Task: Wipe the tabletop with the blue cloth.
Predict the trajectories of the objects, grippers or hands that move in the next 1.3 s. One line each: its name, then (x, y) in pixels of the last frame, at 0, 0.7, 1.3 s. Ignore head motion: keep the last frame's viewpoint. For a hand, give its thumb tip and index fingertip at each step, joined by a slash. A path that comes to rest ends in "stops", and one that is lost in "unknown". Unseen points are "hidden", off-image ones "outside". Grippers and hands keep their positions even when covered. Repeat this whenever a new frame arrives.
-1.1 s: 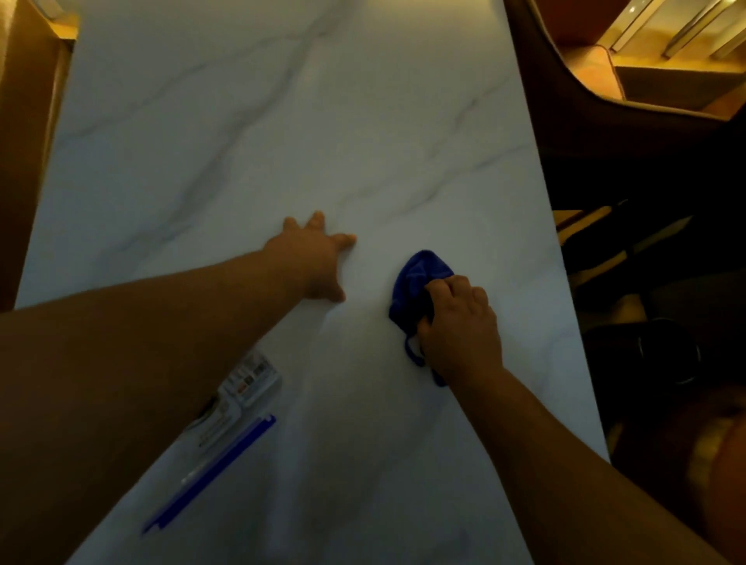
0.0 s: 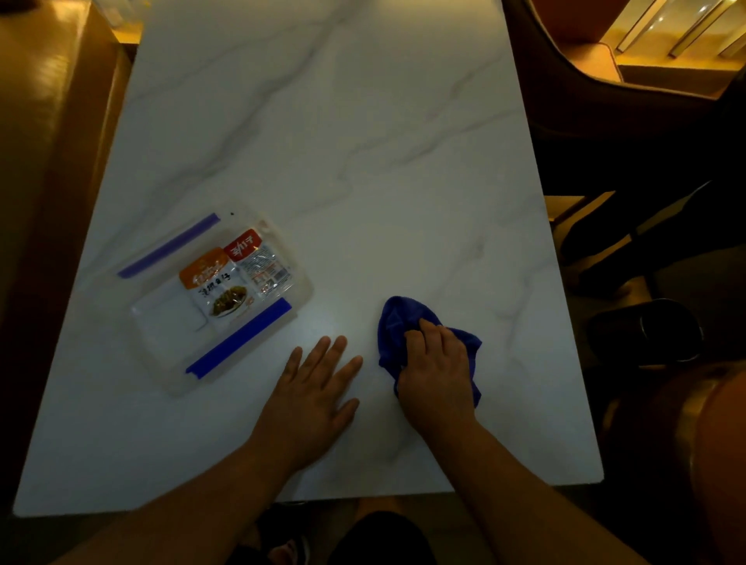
blue cloth: (424, 345) (343, 427) (330, 434)
left hand: (352, 400)/(351, 355) (269, 455)/(272, 404) (284, 457)/(278, 397)
right hand: (408, 371)/(412, 342) (322, 452)/(321, 415) (335, 442)/(334, 425)

